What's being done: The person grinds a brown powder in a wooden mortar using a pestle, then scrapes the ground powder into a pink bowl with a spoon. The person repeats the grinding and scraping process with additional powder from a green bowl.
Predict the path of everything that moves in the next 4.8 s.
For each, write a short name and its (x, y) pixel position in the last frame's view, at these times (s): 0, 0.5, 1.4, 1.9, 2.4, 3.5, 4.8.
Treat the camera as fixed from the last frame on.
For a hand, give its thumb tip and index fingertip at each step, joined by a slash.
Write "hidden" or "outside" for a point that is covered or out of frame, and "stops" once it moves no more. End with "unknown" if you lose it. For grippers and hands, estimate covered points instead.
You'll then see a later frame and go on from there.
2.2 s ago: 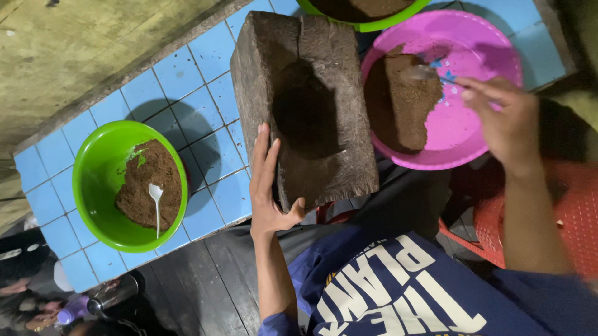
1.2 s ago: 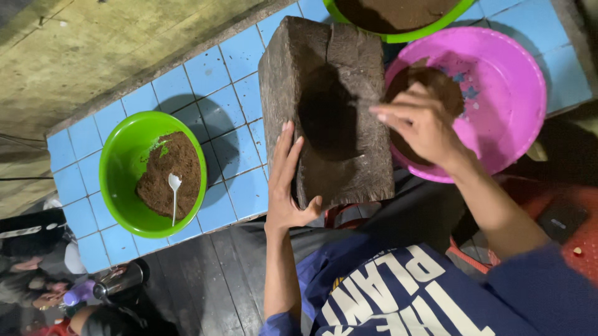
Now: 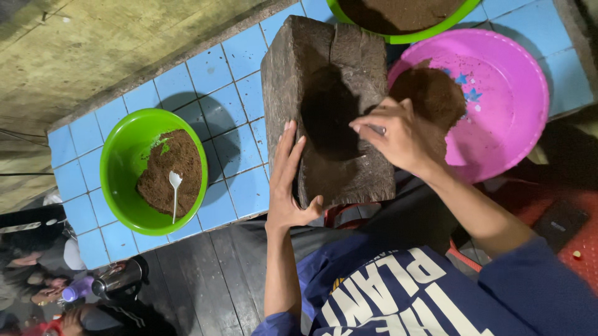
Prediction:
metal spoon: (355, 125) (358, 136) (354, 129) (351, 143) (407, 115) (376, 104) (360, 130)
right hand: (357, 127)/(355, 127) (361, 137)/(357, 136) (365, 127)/(358, 126) (350, 143)/(347, 140) (428, 120)/(423, 109) (384, 116)/(380, 110) (362, 131)/(364, 134)

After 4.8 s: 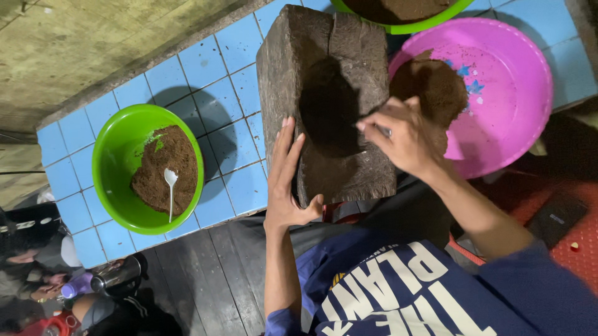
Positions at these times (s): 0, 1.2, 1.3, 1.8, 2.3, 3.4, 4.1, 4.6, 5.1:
wooden mortar: (326, 105) (330, 105) (330, 105) (334, 107) (331, 109) (327, 108) (306, 115) (261, 127) (271, 127)
metal spoon: (361, 125) (393, 115) (421, 106) (481, 95) (472, 81) (393, 100) (355, 100) (300, 104) (286, 39)
left hand: (330, 197)/(304, 134) (330, 198)/(305, 135) (325, 197)/(305, 135) (327, 197)/(306, 136) (324, 198)/(305, 136) (328, 199)/(306, 138) (274, 206)/(257, 141) (221, 201)/(208, 149) (242, 197)/(211, 201)
right hand: (362, 126)/(364, 128) (419, 115)/(414, 109) (451, 109)/(440, 105) (486, 100)/(487, 92) (492, 85)/(488, 80) (433, 88)/(400, 93) (397, 95)/(364, 96) (331, 94)/(309, 95) outside/(285, 26)

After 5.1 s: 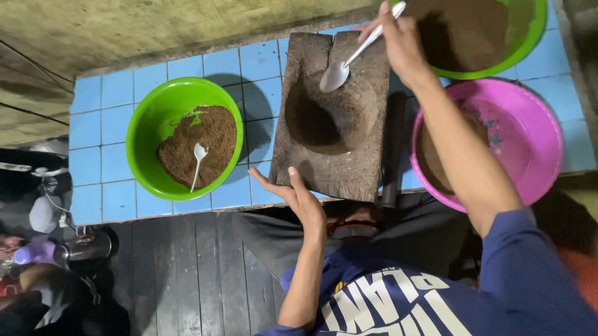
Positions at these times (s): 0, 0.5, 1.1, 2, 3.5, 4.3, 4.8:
wooden mortar: (333, 116) (317, 113) (327, 127) stops
metal spoon: (361, 49) (369, 71) (396, 135) (391, 145) (328, 106) (294, 114) (276, 125)
left hand: (290, 171)/(252, 172) (244, 142)/(222, 134) (252, 114)/(242, 96) (253, 106)/(245, 84) (298, 107)/(303, 98) (280, 99)/(295, 112) (274, 100)/(284, 123)
right hand: (385, 5)/(362, 39) (398, 35)/(371, 65) (439, 131)/(404, 134) (425, 148)/(401, 139) (324, 107)/(332, 101) (333, 93)/(333, 77) (360, 93)/(357, 88)

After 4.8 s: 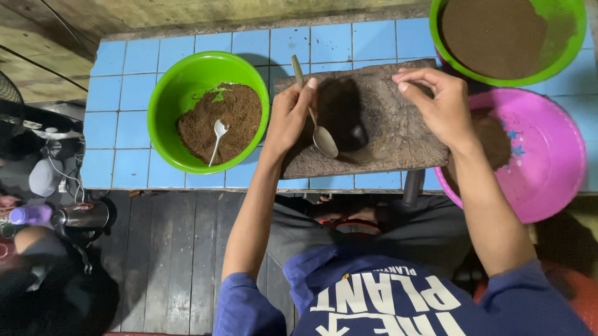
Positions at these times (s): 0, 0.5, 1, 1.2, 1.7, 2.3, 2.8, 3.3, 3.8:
metal spoon: (310, 108) (223, 116) (199, 113) (201, 111) (208, 116) (213, 119) (216, 123) (209, 119) (207, 117)
left hand: (314, 82)/(318, 108) (201, 112)/(225, 110) (186, 112)/(196, 105) (195, 112)/(202, 106) (204, 113)/(212, 110) (212, 115)/(221, 113) (215, 117)/(224, 115) (201, 117)/(211, 113) (196, 117)/(206, 112)
right hand: (399, 87)/(397, 81) (404, 79)/(397, 76) (404, 78)/(401, 75) (405, 79)/(400, 76) (403, 80)/(399, 78) (327, 100)/(324, 99) (325, 110)/(323, 110) (328, 107)/(326, 107) (329, 107)/(328, 107)

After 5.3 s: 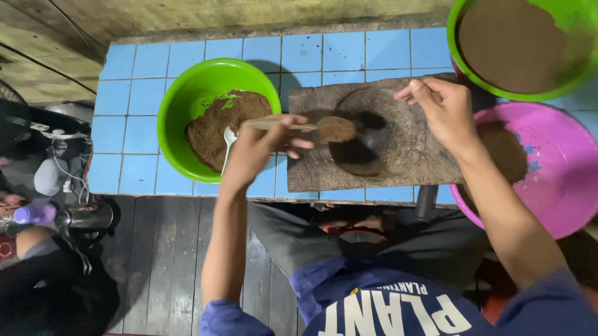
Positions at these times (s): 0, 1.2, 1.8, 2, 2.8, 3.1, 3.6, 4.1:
metal spoon: (299, 127) (206, 121) (224, 130) (221, 128) (210, 127) (209, 126) (203, 125) (193, 123)
left hand: (292, 119)/(306, 121) (202, 116)/(208, 113) (220, 123)/(231, 125) (212, 122)/(224, 122) (195, 125)/(208, 124) (196, 124)/(207, 122) (189, 124)/(201, 122) (180, 121)/(193, 119)
right hand: (411, 80)/(399, 93) (403, 92)/(397, 96) stops

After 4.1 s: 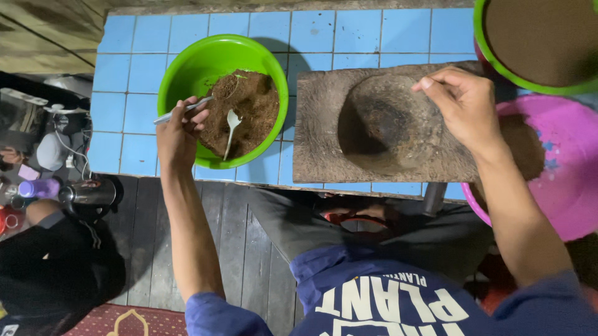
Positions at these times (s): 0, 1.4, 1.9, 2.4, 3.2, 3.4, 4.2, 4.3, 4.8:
metal spoon: (196, 105) (223, 91) (220, 102) (210, 121) (222, 104) (227, 100) (212, 105) stops
left hand: (182, 103)/(196, 100) (213, 88)/(225, 83) (214, 96)/(222, 95) (200, 110)/(216, 121) (215, 98)/(228, 99) (220, 93)/(233, 95) (197, 102)/(208, 100) stops

